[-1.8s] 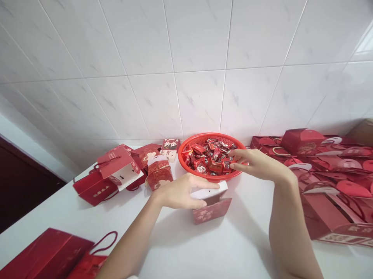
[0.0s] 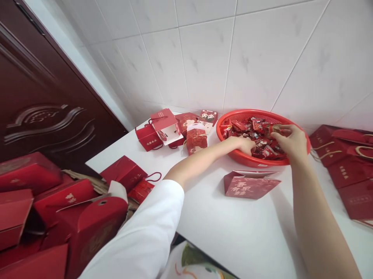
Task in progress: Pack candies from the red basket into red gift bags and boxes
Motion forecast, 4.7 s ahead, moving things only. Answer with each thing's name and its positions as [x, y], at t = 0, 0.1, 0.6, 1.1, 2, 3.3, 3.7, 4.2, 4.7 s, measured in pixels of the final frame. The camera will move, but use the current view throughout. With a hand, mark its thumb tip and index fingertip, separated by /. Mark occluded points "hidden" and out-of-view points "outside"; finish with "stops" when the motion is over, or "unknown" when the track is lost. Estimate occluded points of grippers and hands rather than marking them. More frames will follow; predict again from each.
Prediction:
red floral paper gift bag: [249, 186] [249, 186] [249, 186] [249, 186] [260, 210] [279, 211] stops
left hand: [248, 160]/[251, 158] [247, 159]/[253, 158] [244, 160]/[252, 158] [254, 152]/[260, 154] [239, 142]/[244, 139] [235, 127]/[241, 119] [245, 155]/[251, 149] [253, 160]/[251, 159] [248, 158]/[255, 162]
right hand: [271, 135]/[274, 130] [270, 135]/[273, 131] [267, 134]/[270, 129] [261, 150]/[253, 143] [257, 226]/[238, 186] [276, 162]/[274, 140] [282, 163]/[277, 141] [285, 161]/[279, 141] [282, 160]/[276, 142]

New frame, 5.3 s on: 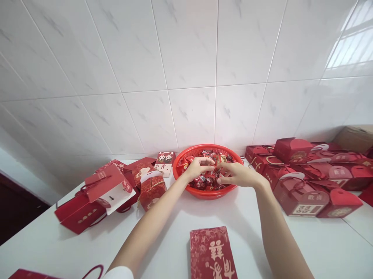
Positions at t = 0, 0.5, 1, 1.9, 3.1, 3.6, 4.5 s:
red candy packet with round cartoon picture: hidden hidden hidden hidden [209, 156] [214, 157] [204, 181]
left hand: [215, 169]/[213, 165] [204, 155]/[208, 158] [205, 165]/[210, 159] [213, 183]/[210, 179] [209, 149]/[210, 156] [214, 156]/[219, 155] [203, 158]/[209, 162]
right hand: [217, 180]/[216, 173] [211, 161]/[212, 161] [215, 165]/[214, 159] [219, 161]/[218, 156] [219, 159]/[220, 156] [219, 152]/[216, 158] [224, 157]/[223, 153]

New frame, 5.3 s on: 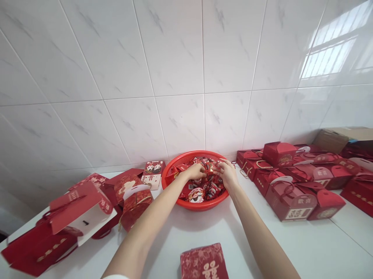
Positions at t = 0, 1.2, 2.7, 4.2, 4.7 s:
left hand: [204, 175]/[202, 178] [206, 174]/[203, 178] [209, 158]/[212, 158] [196, 156]/[198, 157] [203, 171]/[206, 165]

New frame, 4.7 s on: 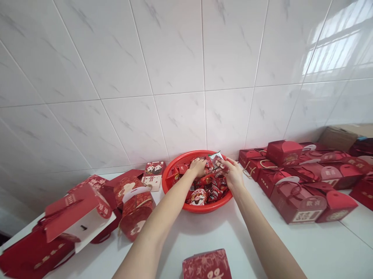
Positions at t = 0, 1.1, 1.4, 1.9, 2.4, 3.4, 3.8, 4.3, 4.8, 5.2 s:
red floral paper gift bag: [206, 266] [206, 266] [206, 266] [206, 266] outside [216, 267] [220, 261] [228, 259] [223, 242] [209, 230]
bunch of red and white-green candy packets: [217, 163] [213, 162] [206, 165] [197, 171] [222, 160] [218, 162] [217, 163] [217, 163] [219, 165] [218, 167]
right hand: [221, 160]/[227, 158] [218, 158]/[219, 157] [211, 159]/[210, 157] [203, 166]/[204, 163] [227, 156]/[232, 151] [222, 158]/[226, 152] [222, 160]/[226, 154] stops

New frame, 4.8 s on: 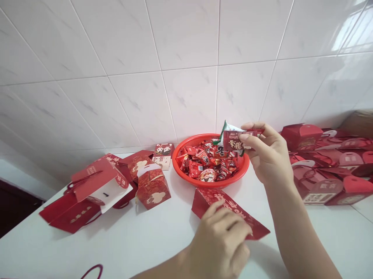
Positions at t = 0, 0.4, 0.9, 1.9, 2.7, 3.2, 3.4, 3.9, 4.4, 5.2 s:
red floral paper gift bag: [230, 214] [217, 203] [216, 202] [216, 203] [216, 206] [216, 206] [216, 206] [216, 205] [215, 204] [212, 200]
bunch of red and white-green candy packets: [234, 140] [233, 142] [218, 163] [213, 183] [209, 184] [209, 185] [212, 185] [214, 186] hidden hidden
left hand: [245, 238]/[252, 238] [212, 183]/[215, 176] [218, 189]/[218, 175] [218, 197]/[218, 181] [215, 196]/[214, 183] [217, 196]/[214, 183] [217, 196]/[214, 182] [218, 197]/[217, 176] [218, 197]/[216, 176] [204, 182]/[208, 161]
right hand: [240, 135]/[244, 130] [239, 135]/[242, 130] [223, 158]/[223, 151] [223, 179]/[217, 187] [216, 184]/[200, 190] [226, 185]/[207, 190] [222, 181]/[205, 187] [218, 179]/[211, 179] [220, 177]/[209, 177] [223, 177]/[215, 166]

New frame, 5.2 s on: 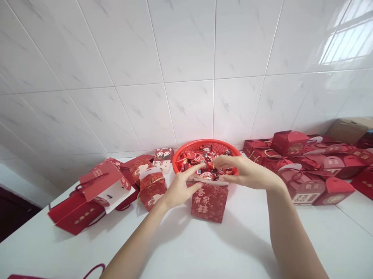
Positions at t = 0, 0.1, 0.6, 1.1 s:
red floral paper gift bag: [209, 200] [208, 197] [215, 192] [216, 191]
left hand: [202, 183]/[205, 164] [201, 179]/[203, 165] [197, 175]/[199, 167] [195, 175]/[199, 174]
right hand: [219, 177]/[212, 168] [217, 176]/[211, 167] [214, 163]/[213, 166] [215, 161]/[212, 163]

